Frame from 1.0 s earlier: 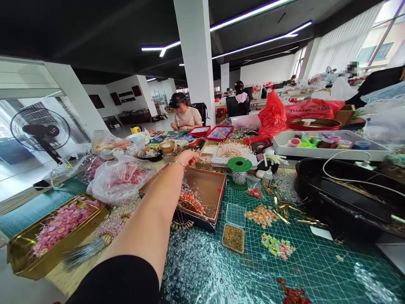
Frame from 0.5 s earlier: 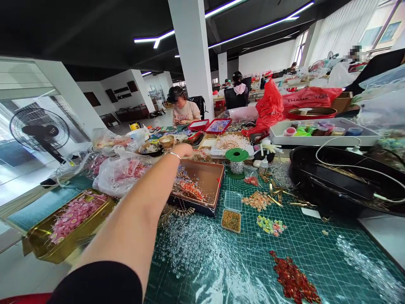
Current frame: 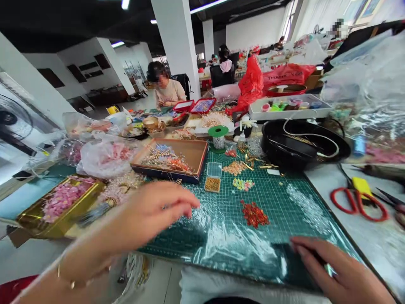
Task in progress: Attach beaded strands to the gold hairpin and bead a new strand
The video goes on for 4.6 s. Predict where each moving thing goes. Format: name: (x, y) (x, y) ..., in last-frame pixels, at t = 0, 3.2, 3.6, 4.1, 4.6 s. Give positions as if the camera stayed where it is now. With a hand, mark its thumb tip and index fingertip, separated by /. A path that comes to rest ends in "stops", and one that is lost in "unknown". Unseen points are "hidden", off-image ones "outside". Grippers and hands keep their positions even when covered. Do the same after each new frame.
gold hairpin with orange and white beaded strands: (173, 160) (198, 153) (233, 190) (240, 200) (230, 197)
left hand: (188, 204)/(197, 203) (187, 168)/(191, 174) (213, 203)/(216, 209) (218, 214)/(220, 219) (212, 215)/(216, 220)

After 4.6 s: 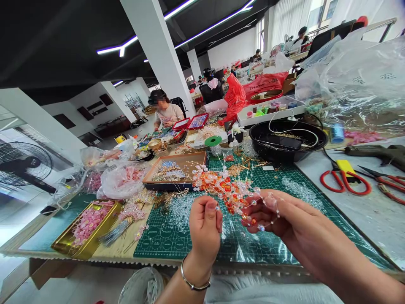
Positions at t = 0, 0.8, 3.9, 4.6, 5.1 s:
gold hairpin with orange and white beaded strands: (224, 188) (224, 196) (192, 166) stops
left hand: (210, 202)/(215, 207) (218, 217)/(223, 222) unknown
right hand: (263, 196)/(251, 200) (245, 208)/(240, 196) unknown

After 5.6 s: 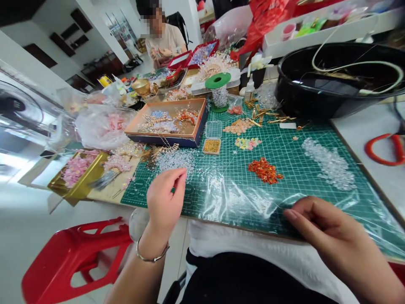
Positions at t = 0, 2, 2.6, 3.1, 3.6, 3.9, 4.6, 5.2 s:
thin gold wire: hidden hidden (329, 301) outside outside outside outside outside
left hand: (185, 178)/(188, 173) (254, 169)/(253, 182) (319, 266)/(308, 270) (326, 271)/(317, 288) (318, 267)/(309, 280) (316, 274)/(305, 280) (314, 279)/(303, 287) outside/(307, 281)
right hand: (285, 212)/(295, 225) (328, 253)/(328, 274) outside unknown

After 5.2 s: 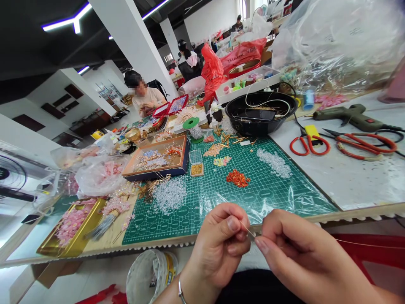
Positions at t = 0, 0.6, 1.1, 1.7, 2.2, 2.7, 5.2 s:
thin gold wire: (250, 232) (250, 236) (251, 247) (280, 273) (248, 261) (243, 248) hidden
left hand: (241, 224)/(239, 221) (242, 232)/(243, 232) (240, 244)/(250, 241) (261, 260)/(274, 269) (216, 207)/(226, 208) (228, 191)/(239, 198) (293, 216)/(304, 239)
right hand: (250, 235)/(276, 260) (249, 233)/(262, 250) unknown

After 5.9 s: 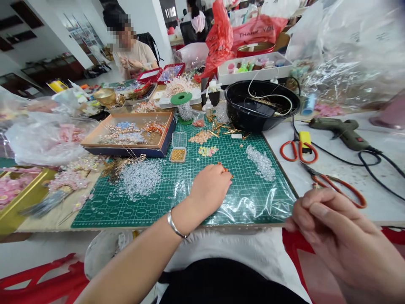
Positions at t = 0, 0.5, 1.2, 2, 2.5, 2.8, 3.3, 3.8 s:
thin gold wire: hidden hidden (254, 247) (264, 267) (259, 265) (258, 261) (256, 268) (253, 263)
left hand: (231, 181)/(233, 185) (246, 194)/(247, 197) (265, 262)/(253, 235) (261, 274)/(248, 236) (258, 271)/(246, 235) (257, 269)/(247, 235) (256, 273)/(246, 236) (258, 269)/(250, 247)

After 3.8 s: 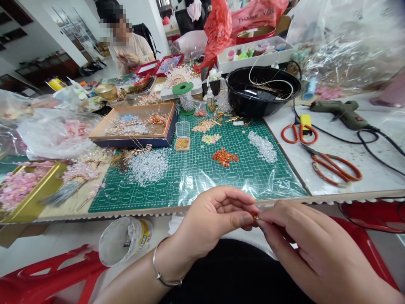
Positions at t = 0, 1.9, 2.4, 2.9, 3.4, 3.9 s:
thin gold wire: (257, 218) hidden hidden (231, 188) (230, 187) (252, 176)

